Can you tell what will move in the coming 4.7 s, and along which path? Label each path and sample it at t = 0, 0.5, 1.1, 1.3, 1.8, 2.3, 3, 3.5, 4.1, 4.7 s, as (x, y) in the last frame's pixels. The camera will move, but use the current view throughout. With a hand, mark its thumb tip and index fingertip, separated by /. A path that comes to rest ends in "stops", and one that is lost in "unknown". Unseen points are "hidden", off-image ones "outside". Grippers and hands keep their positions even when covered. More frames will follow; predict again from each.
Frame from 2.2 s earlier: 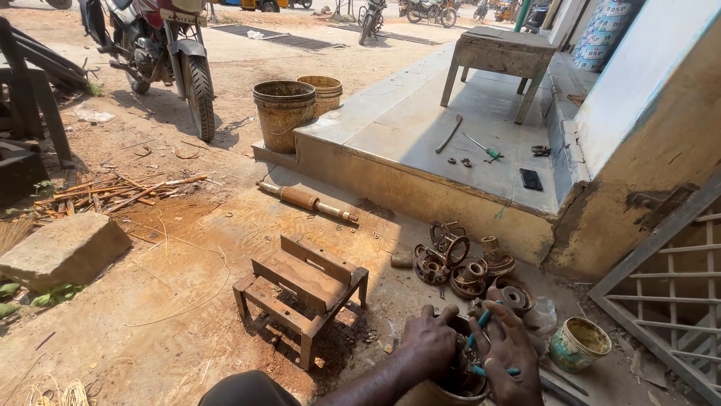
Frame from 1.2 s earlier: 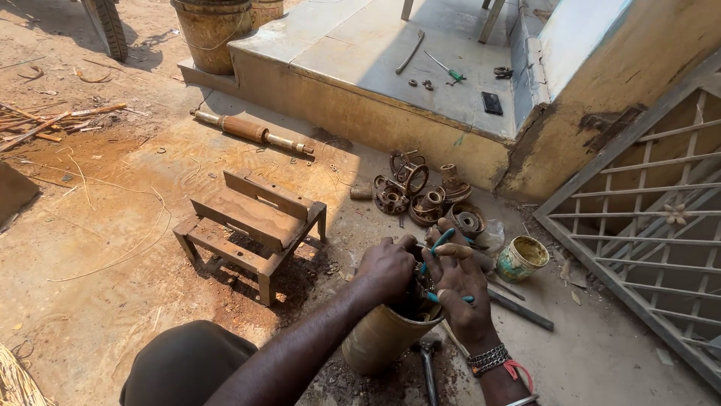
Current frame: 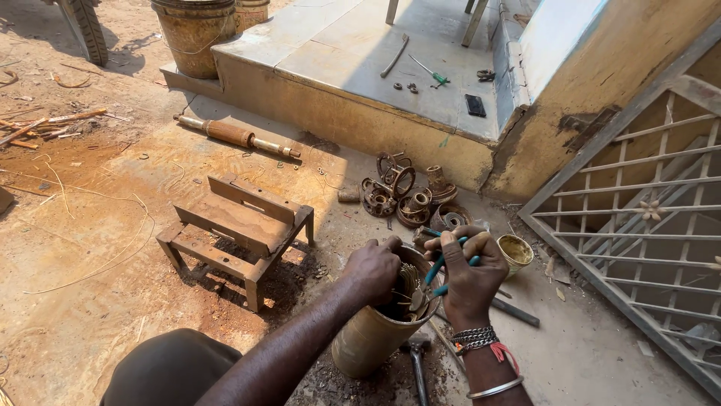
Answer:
teal-handled cutting pliers: (430, 284) (412, 294) (424, 268) (410, 271) (417, 271) (444, 272) hidden hidden hidden (437, 325)
left hand: (386, 279)/(381, 278) (394, 279)/(387, 273) (380, 293)/(379, 277) (382, 294)/(378, 278) (390, 296)/(376, 283) (385, 295)/(375, 281) (382, 275)/(396, 251) (387, 279)/(394, 255) (398, 298)/(405, 250) (384, 294)/(414, 248)
right hand: (447, 234)/(462, 253) (411, 269)/(418, 264) (441, 264)/(447, 220) (411, 269)/(419, 234) (430, 271)/(436, 241) (506, 249)/(502, 242) (414, 289)/(425, 255) (404, 296)/(422, 249) (409, 272)/(424, 249) (427, 257)/(428, 255)

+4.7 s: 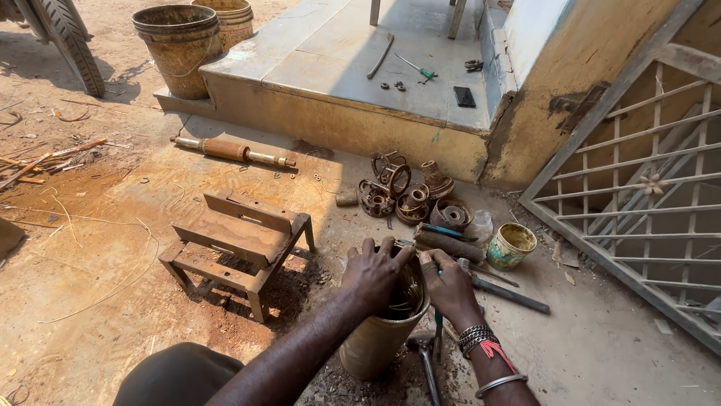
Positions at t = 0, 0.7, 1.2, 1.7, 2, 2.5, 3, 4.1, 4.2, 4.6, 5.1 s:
teal-handled cutting pliers: (438, 321) (447, 275) (406, 272) (398, 273) (397, 276) hidden hidden hidden hidden hidden hidden
cylindrical metal motor housing with wires: (381, 325) (366, 321) (366, 321) (366, 321) (366, 321) (372, 317) (375, 318) (379, 323) stops
left hand: (385, 295)/(410, 246) (438, 277)/(452, 253) (403, 245)/(399, 228) (402, 255)/(399, 238) (392, 250)/(389, 235) (384, 292)/(391, 230) (374, 283)/(380, 240) (405, 309)/(420, 241) (407, 307)/(422, 240) (404, 305)/(423, 241) (398, 306)/(419, 243)
right hand: (423, 255)/(426, 253) (464, 242)/(496, 217) (431, 291)/(453, 254) (410, 290)/(423, 245) (405, 244)/(413, 219) (403, 303)/(408, 238) (414, 285)/(423, 264) (414, 282)/(423, 291) (414, 283)/(425, 291) (417, 286)/(425, 294) (412, 281)/(428, 294)

